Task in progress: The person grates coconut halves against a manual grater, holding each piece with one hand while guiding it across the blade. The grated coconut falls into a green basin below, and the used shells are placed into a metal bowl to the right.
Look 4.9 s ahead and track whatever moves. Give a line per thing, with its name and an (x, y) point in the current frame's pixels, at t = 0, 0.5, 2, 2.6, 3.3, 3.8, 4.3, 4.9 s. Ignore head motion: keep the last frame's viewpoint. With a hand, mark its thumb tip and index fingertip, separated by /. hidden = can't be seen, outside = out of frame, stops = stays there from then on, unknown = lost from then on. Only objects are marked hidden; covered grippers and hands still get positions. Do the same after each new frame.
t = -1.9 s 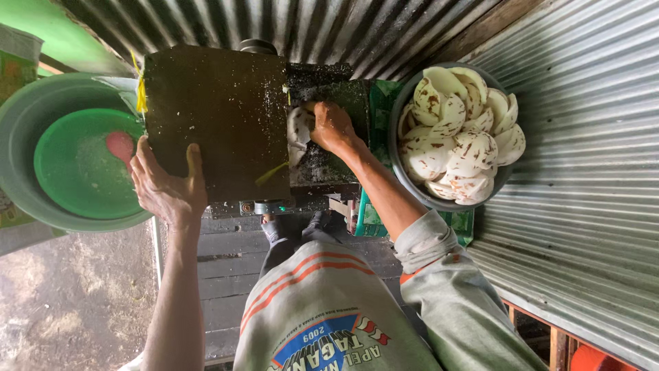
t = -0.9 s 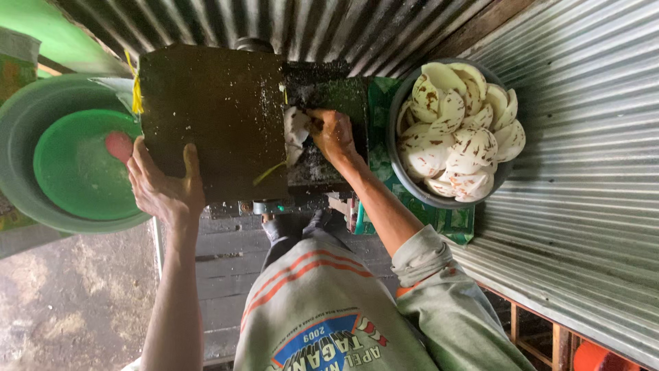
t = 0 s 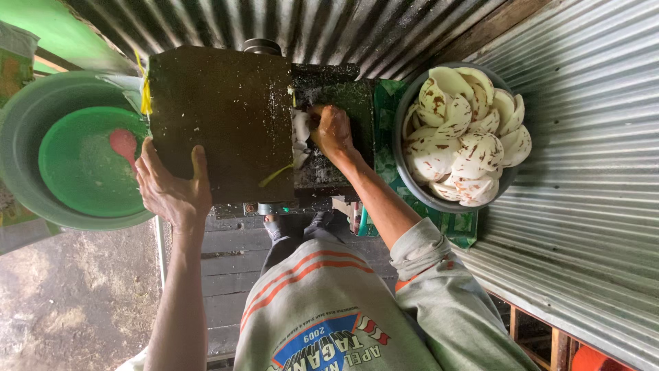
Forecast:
rounded speckled coconut piece: (478, 156) (478, 156) (478, 156) (478, 156) (478, 156) (482, 159) (524, 148) (366, 146)
left hand: (198, 145)/(146, 139) (194, 147)/(144, 140) (194, 149)/(144, 137) (198, 161)/(155, 142) (199, 165)/(166, 153) (196, 158)/(157, 149) (196, 151)/(152, 143) (195, 145)/(147, 141)
right hand: (318, 107)/(307, 121) (317, 107)/(304, 120) (310, 103)/(303, 114) (487, 135)/(495, 108) (471, 140)/(474, 102) (478, 163)/(503, 134) (506, 160)/(540, 132) (395, 158)/(393, 121)

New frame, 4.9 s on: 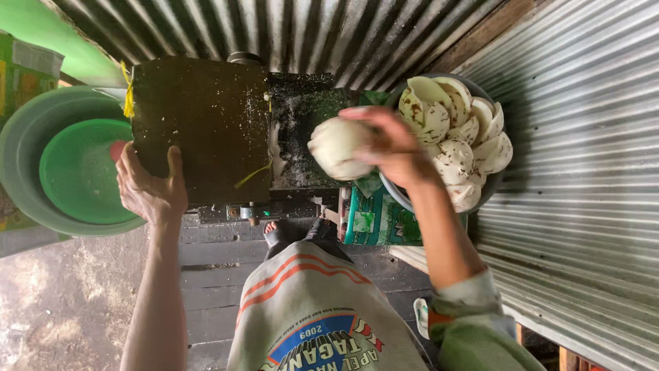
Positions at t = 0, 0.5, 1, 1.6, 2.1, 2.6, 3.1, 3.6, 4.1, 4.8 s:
rounded speckled coconut piece: (341, 148) (314, 155) (303, 165) (295, 163) (291, 160) (286, 159) (300, 138) (287, 134) stops
left hand: (176, 147)/(129, 143) (174, 147)/(126, 141) (174, 147)/(124, 141) (175, 145)/(126, 140) (175, 145)/(127, 140) (175, 147)/(126, 142) (175, 147)/(119, 142) (174, 149)/(121, 141) (175, 147)/(119, 140) (172, 148)/(108, 142)
right hand: (363, 157)/(360, 122) (314, 153)/(313, 135) (309, 155)/(308, 142) (301, 161)/(304, 152) (295, 152)/(295, 146) (292, 153)/(289, 143) (306, 133)/(305, 126) (285, 127)/(291, 117) (281, 128)/(293, 124) (298, 146)/(298, 125)

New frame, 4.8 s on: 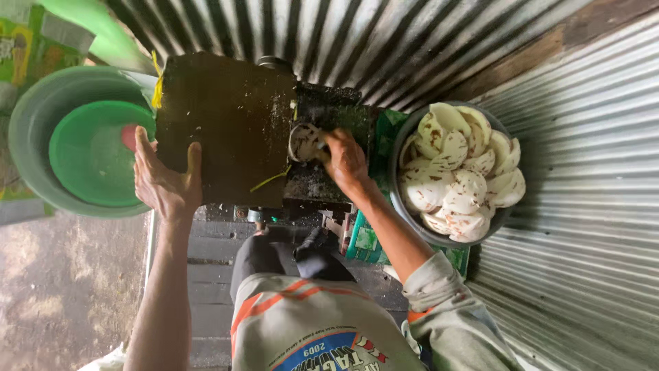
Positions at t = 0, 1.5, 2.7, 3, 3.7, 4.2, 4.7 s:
right hand: (316, 157)/(319, 136) (325, 145)/(326, 150) (325, 148)/(324, 147) (324, 145)/(319, 143) (321, 146)/(312, 145) stops

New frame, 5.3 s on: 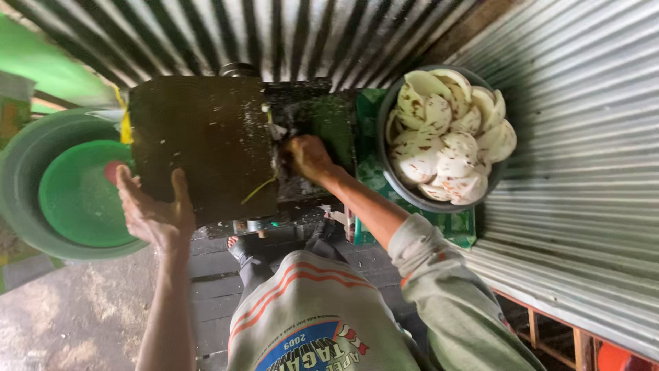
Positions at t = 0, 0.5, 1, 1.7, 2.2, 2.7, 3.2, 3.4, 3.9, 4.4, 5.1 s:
oblong speckled coconut piece: (436, 114) (438, 114) (440, 113) (403, 116) (313, 139) (318, 137) (294, 125) (286, 127) (283, 134) (281, 134) (298, 139)
left hand: (175, 171)/(116, 168) (172, 181)/(116, 169) (179, 174)/(130, 168) stops
right hand: (292, 144)/(291, 150) (417, 111)/(430, 100) (419, 130)/(448, 100) (416, 123)/(415, 91) (337, 144)/(310, 143) (330, 152)/(325, 118) (311, 129)/(306, 104) (303, 129)/(300, 113) (294, 137)/(298, 133) (293, 132)/(303, 138) (308, 140)/(307, 118)

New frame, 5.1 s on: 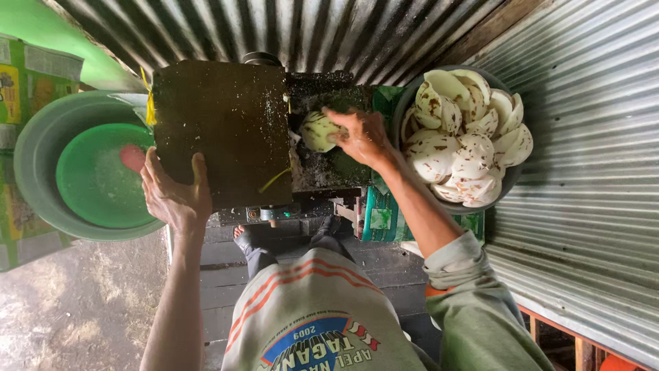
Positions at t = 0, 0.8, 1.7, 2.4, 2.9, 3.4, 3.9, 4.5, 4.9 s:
oblong speckled coconut piece: (320, 131) (304, 133) (315, 166) (309, 162) (308, 140) (313, 136) (310, 136) (304, 136) (302, 137)
left hand: (200, 157)/(152, 149) (198, 157)/(133, 152) (203, 157)/(137, 148) (202, 156)/(137, 149) (201, 155)/(130, 142) (186, 86)/(167, 69) (184, 88)/(161, 77) (180, 89)/(156, 85) (173, 104)/(131, 81)
right hand: (329, 133)/(329, 110) (320, 136)/(319, 132) (324, 173)/(322, 146) (325, 164)/(313, 142) (313, 146)/(311, 122) (315, 147)/(321, 124) (316, 145)/(323, 129) (327, 148)/(323, 140) (322, 147)/(316, 132)

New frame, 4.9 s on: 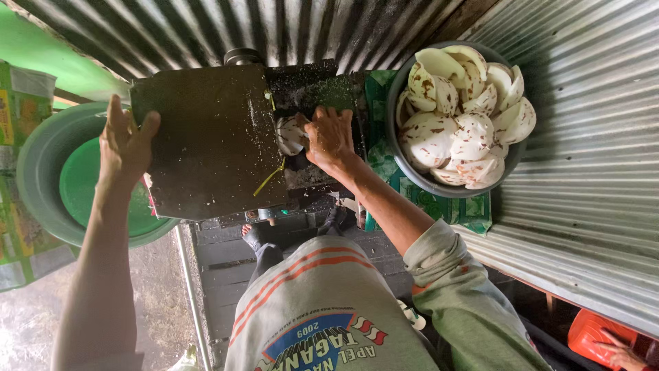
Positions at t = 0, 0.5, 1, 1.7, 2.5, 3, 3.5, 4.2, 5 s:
left hand: (156, 115)/(111, 95) (168, 155)/(128, 137) (168, 161)/(121, 149) (175, 164)/(138, 164) (171, 161)/(145, 173) stops
right hand: (313, 144)/(305, 129) (311, 147)/(308, 133) (307, 143)/(306, 133) (293, 145)/(295, 121) (302, 138)/(294, 125) (310, 134)/(302, 132) (312, 133)/(305, 132) (299, 139)/(302, 134) (296, 142)/(296, 138)

